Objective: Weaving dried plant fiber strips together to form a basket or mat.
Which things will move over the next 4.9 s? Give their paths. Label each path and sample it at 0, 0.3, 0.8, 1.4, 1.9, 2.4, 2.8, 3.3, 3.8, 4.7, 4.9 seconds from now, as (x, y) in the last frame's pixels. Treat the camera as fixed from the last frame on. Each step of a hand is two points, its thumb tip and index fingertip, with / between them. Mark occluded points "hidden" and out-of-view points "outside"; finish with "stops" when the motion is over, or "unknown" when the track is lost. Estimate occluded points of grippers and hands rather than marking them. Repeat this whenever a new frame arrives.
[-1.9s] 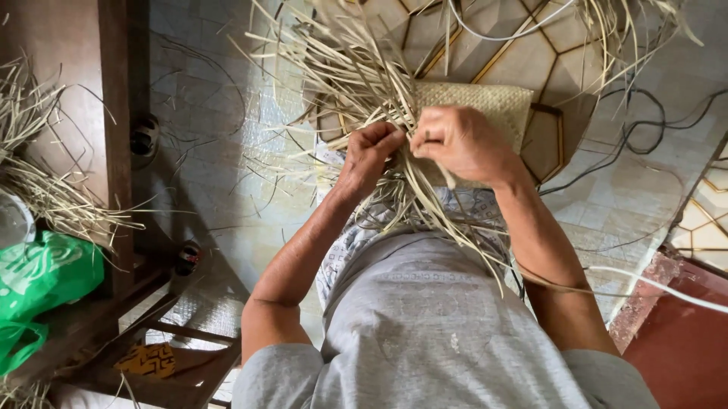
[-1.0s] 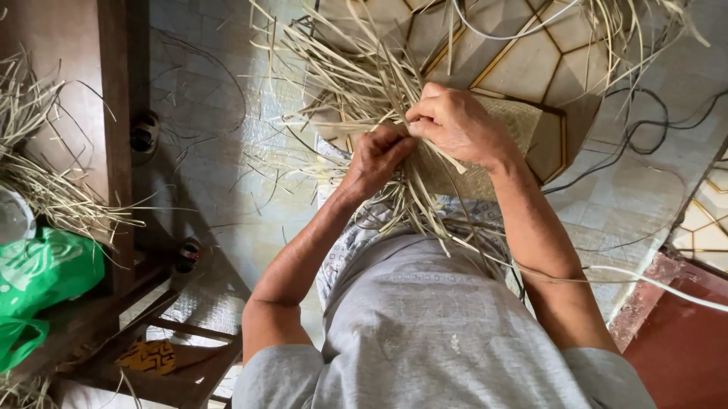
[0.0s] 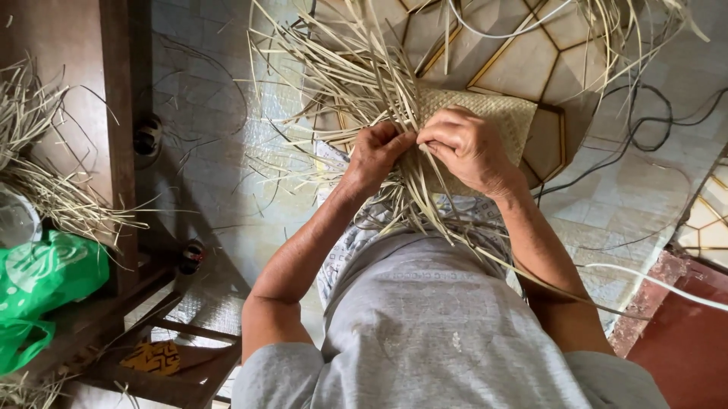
partly woven straw basket: (453, 134) (455, 136) (457, 140) (460, 143) (457, 134) (459, 133) (508, 58) (482, 95) stops
left hand: (418, 137)/(408, 148) (427, 145)/(415, 153) (424, 145)/(414, 154) (423, 141)/(417, 154) (424, 132)/(414, 145) (434, 129)/(420, 135) (451, 78)/(447, 78) (454, 117)/(438, 130) (445, 105)/(432, 105) (447, 90)/(436, 98) (436, 92)/(425, 105)
right hand: (423, 144)/(419, 142) (409, 124)/(409, 124) (426, 125)/(418, 126) (417, 123)/(417, 121) (422, 158)/(423, 154) (439, 152)/(452, 168) (437, 105)/(447, 134) (434, 119)/(434, 141) (444, 130)/(446, 129) (438, 114)/(442, 110) (411, 165)/(396, 148)

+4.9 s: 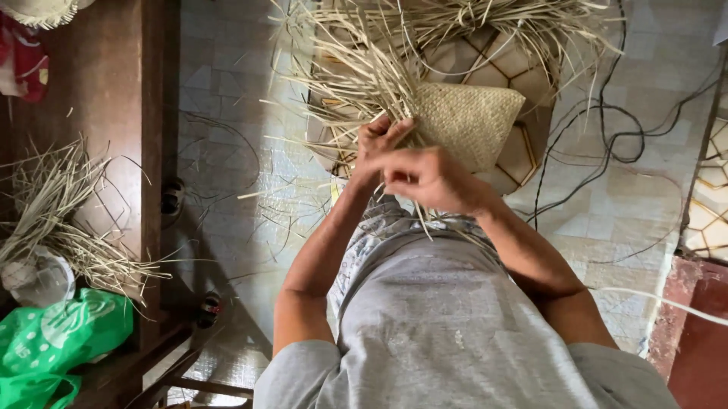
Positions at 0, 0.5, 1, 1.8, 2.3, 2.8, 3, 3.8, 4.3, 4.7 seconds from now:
partly woven straw basket: (448, 123) (441, 138) (436, 147) (441, 138) (446, 134) (446, 136) (443, 137) (444, 140) stops
left hand: (409, 125)/(402, 137) (401, 138)/(398, 148) (391, 165)/(394, 156) (398, 164)/(399, 164) (401, 162)/(398, 158) (400, 159)/(399, 158) (400, 156)/(400, 152) (402, 150)/(403, 146) (403, 155)/(403, 153) (393, 149)/(398, 149)
right hand: (388, 187)/(372, 174) (452, 94)/(464, 97) (484, 90)/(492, 93) (499, 82)/(505, 82) (422, 144)/(410, 121) (398, 149)/(403, 147) (391, 150)/(400, 149) (404, 148)/(401, 151) (396, 141)/(394, 127) (405, 150)/(403, 151)

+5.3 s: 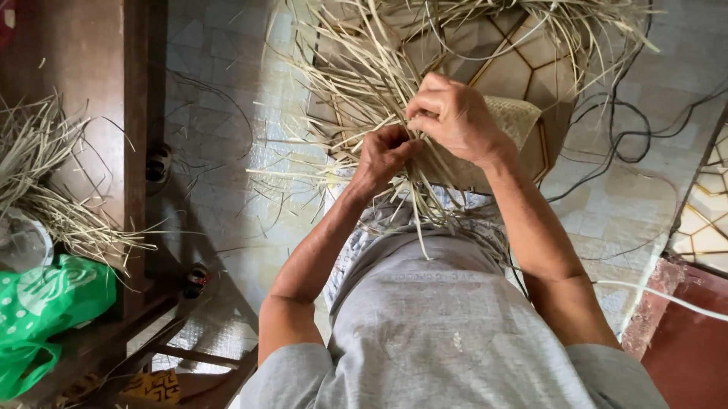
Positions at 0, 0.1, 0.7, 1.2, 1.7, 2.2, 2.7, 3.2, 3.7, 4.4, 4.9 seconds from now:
left hand: (419, 146)/(417, 149) (423, 145)/(416, 149) (421, 144)/(419, 140) (421, 138)/(416, 149) (423, 151)/(419, 154) (428, 147)/(418, 154) (427, 146)/(417, 153) (431, 143)/(423, 149) (426, 139)/(422, 146) (418, 131)/(411, 127) (419, 132)/(409, 123)
right hand: (411, 119)/(415, 121) (422, 127)/(424, 125) (413, 129)/(413, 124) (435, 153)/(426, 132) (411, 113)/(415, 123) (429, 130)/(424, 130) (417, 124)/(419, 119) (436, 176)/(440, 180) (414, 171)/(428, 173) (426, 133)/(422, 122) (420, 136)/(422, 123)

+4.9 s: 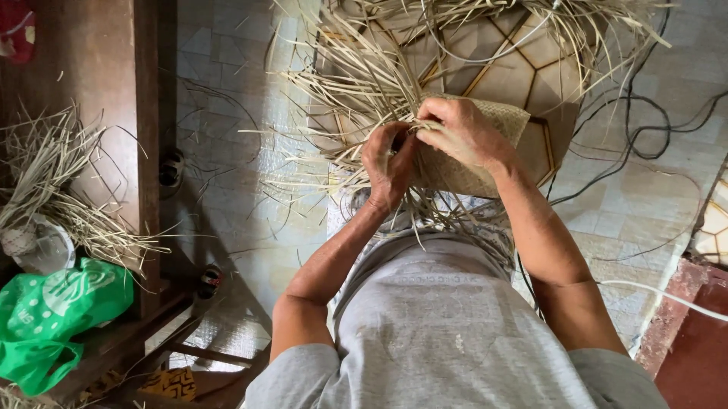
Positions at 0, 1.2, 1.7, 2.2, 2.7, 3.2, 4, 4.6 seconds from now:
left hand: (418, 133)/(408, 124) (408, 154)/(408, 149) (403, 154)/(404, 151) (401, 155)/(401, 155) (398, 149)/(403, 151) (396, 144)/(398, 139) (397, 143)/(400, 143) (398, 137)/(396, 147)
right hand: (419, 137)/(420, 124) (418, 159)/(420, 165) (400, 163)/(399, 152) (399, 144)/(404, 139) (394, 141)/(399, 140) (401, 140)/(399, 140) (391, 133)/(390, 124) (411, 143)/(406, 134)

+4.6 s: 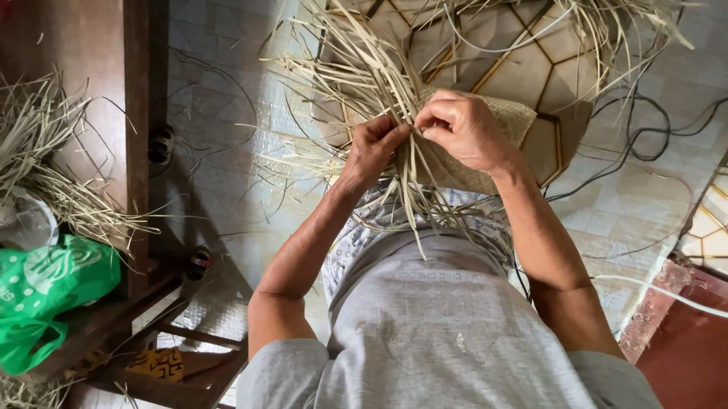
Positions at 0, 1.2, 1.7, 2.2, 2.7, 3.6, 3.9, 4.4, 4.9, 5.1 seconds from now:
partly woven straw basket: (455, 139) (454, 143) (455, 143) (453, 144) (455, 147) (453, 142) (456, 147) (488, 111) (478, 115) (479, 115)
left hand: (410, 128)/(407, 139) (409, 137)/(408, 142) (408, 130)/(406, 143) (413, 131)/(410, 139) (417, 141)/(416, 143) (418, 133)/(409, 140) (426, 141)/(413, 151) (450, 115)/(433, 125) (440, 130)/(419, 116) (440, 122)/(425, 129)
right hand: (422, 136)/(418, 127) (413, 124)/(411, 117) (416, 144)/(416, 142) (430, 151)/(427, 120) (403, 103)/(407, 108) (425, 153)/(434, 154) (437, 161)/(434, 167) (434, 142)/(440, 148) (428, 148)/(431, 151) (427, 147)/(430, 149)

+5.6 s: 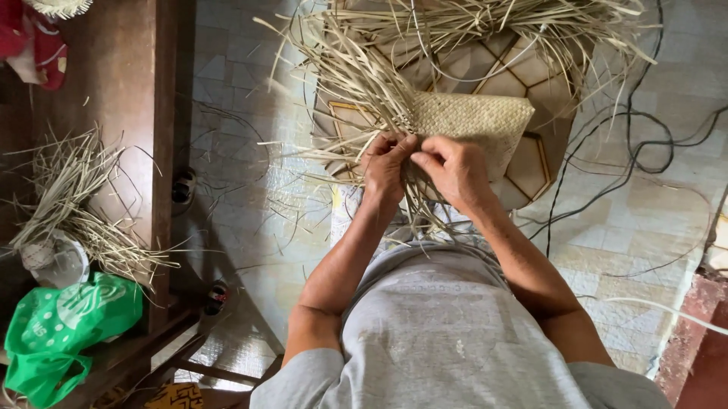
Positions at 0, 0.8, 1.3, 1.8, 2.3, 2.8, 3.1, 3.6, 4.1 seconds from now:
partly woven straw basket: (455, 132) (452, 134) (450, 139) (447, 139) (447, 143) (449, 146) (447, 147) (449, 147) (450, 153)
left hand: (417, 135)/(408, 137) (415, 138)/(406, 143) (407, 150)/(400, 153) (396, 158)/(394, 153) (396, 158)/(392, 155) (395, 155)/(392, 155) (400, 157)/(402, 152) stops
right hand: (415, 159)/(420, 151) (405, 165)/(407, 156) (412, 162)/(418, 171) (413, 162)/(417, 170) (404, 157)/(408, 142) (398, 146)/(401, 145) (394, 145)/(398, 144) (395, 142)/(398, 141) (401, 147)/(401, 145)

